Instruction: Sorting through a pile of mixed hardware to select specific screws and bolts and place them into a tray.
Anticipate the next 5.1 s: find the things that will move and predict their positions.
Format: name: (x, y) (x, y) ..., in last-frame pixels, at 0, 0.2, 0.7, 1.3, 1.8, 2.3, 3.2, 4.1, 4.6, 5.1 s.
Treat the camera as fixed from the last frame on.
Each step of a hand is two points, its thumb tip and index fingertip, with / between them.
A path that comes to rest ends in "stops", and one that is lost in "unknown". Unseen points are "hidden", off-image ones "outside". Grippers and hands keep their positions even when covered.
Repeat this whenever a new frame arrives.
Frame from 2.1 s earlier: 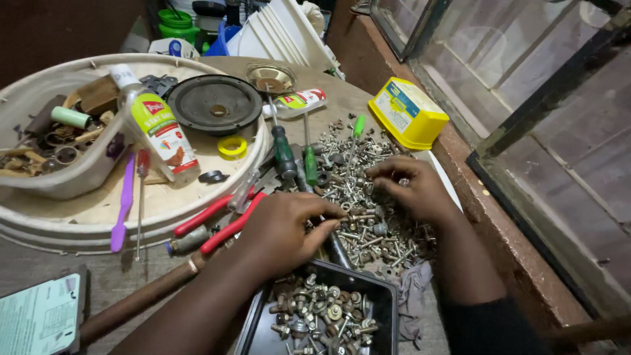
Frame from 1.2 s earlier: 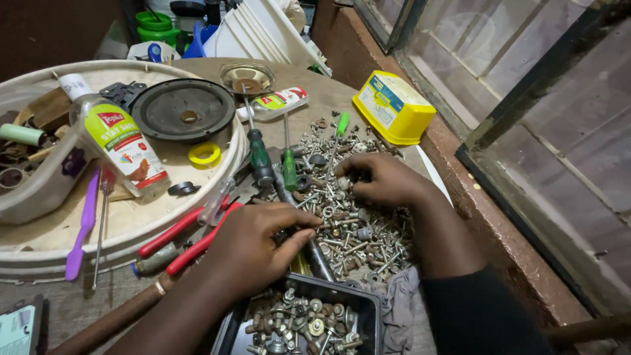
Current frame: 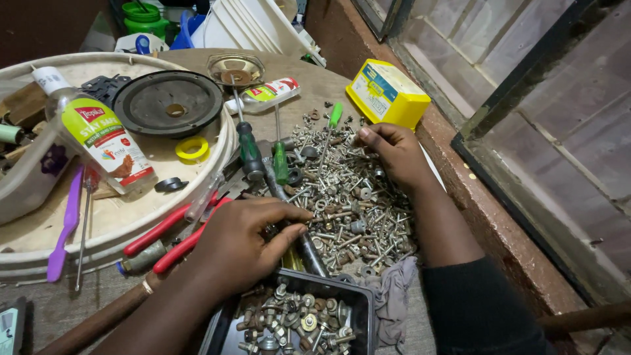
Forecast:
right hand: (362, 132)/(355, 142) (354, 142)/(346, 141) (363, 140)/(363, 135) (403, 111)/(402, 111) (398, 114)/(396, 112) (397, 115)/(395, 112) (406, 119)/(406, 122) (334, 224)/(312, 193) (334, 171)/(331, 159) (333, 246)/(320, 205)

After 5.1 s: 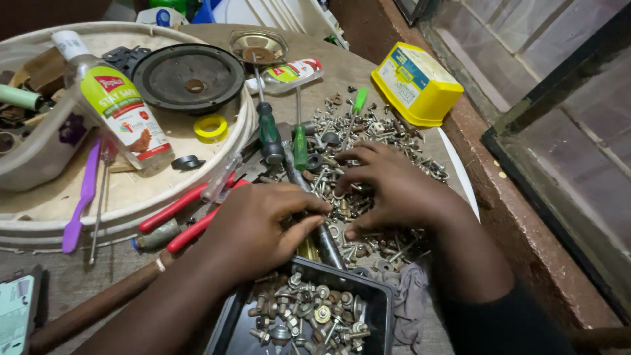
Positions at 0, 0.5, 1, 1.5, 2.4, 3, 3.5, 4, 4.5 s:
right hand: (349, 240)/(339, 196) (355, 189)/(351, 175) (374, 147)/(367, 139) (376, 151)/(371, 135) (390, 235)/(390, 196) (378, 173)/(382, 158) (383, 223)/(381, 193) (388, 237)/(374, 198) (416, 165)/(413, 162)

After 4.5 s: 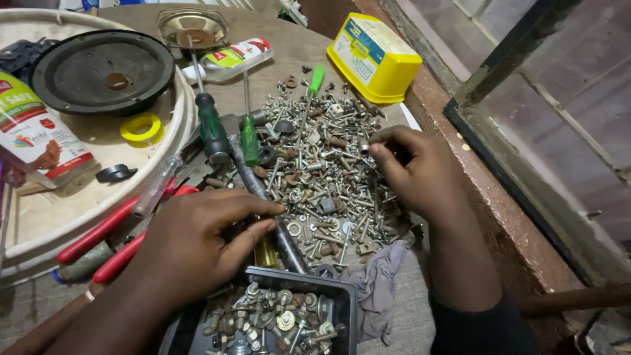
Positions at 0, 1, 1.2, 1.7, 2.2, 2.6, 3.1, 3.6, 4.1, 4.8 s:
small metal nut: hidden hidden hidden hidden hidden hidden (406, 241) (349, 219) (267, 187) (260, 183)
dark hex nut: (365, 150) (411, 206) (410, 212) (410, 212) hidden hidden hidden hidden hidden hidden
left hand: (274, 225)/(281, 214) (268, 234)/(278, 218) (269, 233)/(280, 219) (270, 234)/(279, 220) (271, 231)/(280, 217) (270, 231)/(281, 217) (272, 232)/(283, 218) (284, 242)/(291, 228) (256, 207)/(258, 169) (253, 203)/(254, 187)
right hand: (373, 149)/(370, 145) (412, 214)/(410, 201) (431, 215)/(423, 206) (419, 242)/(420, 223) (415, 226)/(409, 218) (409, 239)/(399, 218) (413, 239)/(398, 228) (403, 232)/(406, 217) (270, 189)/(267, 169) (266, 192)/(268, 175)

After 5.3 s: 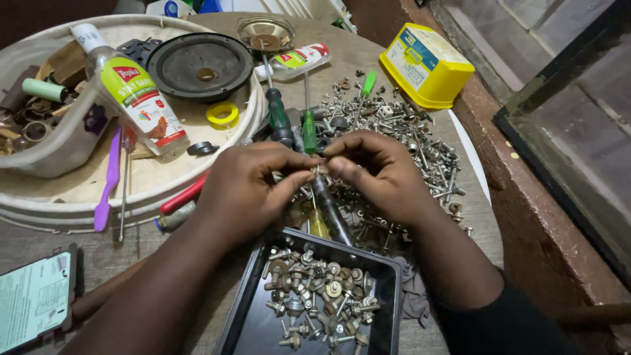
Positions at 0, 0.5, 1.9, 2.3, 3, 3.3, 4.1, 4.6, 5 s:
long thin silver bolt: (317, 168) (282, 144) (305, 170) (307, 172) (314, 177) (317, 182) (319, 187) stops
left hand: (315, 176)/(317, 166) (275, 149)/(279, 138) (299, 173)/(306, 164) (302, 174)/(308, 165) (309, 180)/(315, 169) (314, 185)/(318, 179) (315, 191)/(316, 187) (315, 193)/(317, 190) (316, 193)/(318, 192)
right hand: (335, 164)/(328, 155) (319, 199)/(308, 186) (378, 164)/(378, 149) (358, 217)/(354, 183) (375, 176)/(370, 166) (379, 179)/(376, 171) (376, 166)/(371, 154) (373, 189)/(369, 178) (368, 187)/(364, 173)

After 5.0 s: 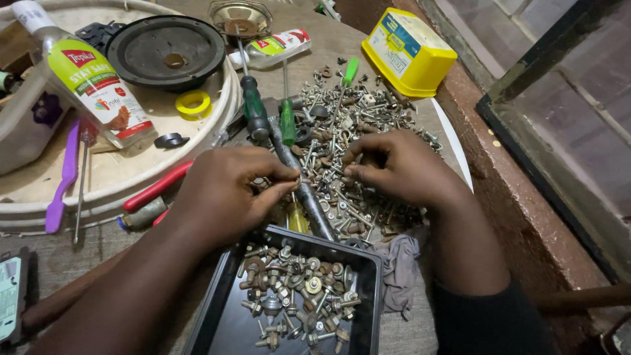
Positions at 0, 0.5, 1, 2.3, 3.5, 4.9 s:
small bright green screwdriver: (348, 79) (348, 79) (348, 79) (344, 75) (337, 88) (336, 88)
long thin silver bolt: (298, 180) (298, 181) (298, 181) (304, 163) (293, 159) (294, 155)
right hand: (349, 177)/(344, 163) (363, 136)/(356, 125) (346, 160)/(337, 132) (347, 151)/(307, 133) (352, 168)/(325, 156) (342, 170)/(317, 166)

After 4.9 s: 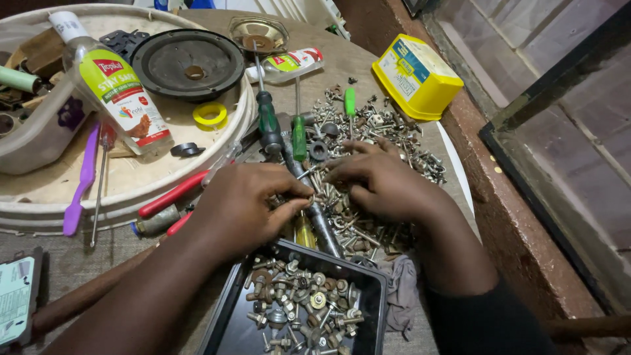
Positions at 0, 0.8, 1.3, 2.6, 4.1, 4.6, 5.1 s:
long thin silver bolt: (308, 174) (306, 167) (306, 172) (306, 169) (302, 164) (300, 159) (295, 164)
small silver nut: hidden hidden hidden hidden hidden (314, 161) (301, 166)
left hand: (307, 203)/(309, 197) (306, 193)/(307, 184) (293, 182)/(293, 175) (292, 181)/(296, 175) (289, 176)/(294, 172) (290, 168)/(293, 161) (284, 165)/(289, 159)
right hand: (350, 189)/(326, 183) (361, 171)/(344, 162) (379, 153)/(363, 146) (358, 178)/(351, 163) (346, 163)/(346, 158) (317, 166)/(318, 143) (308, 171)/(310, 158)

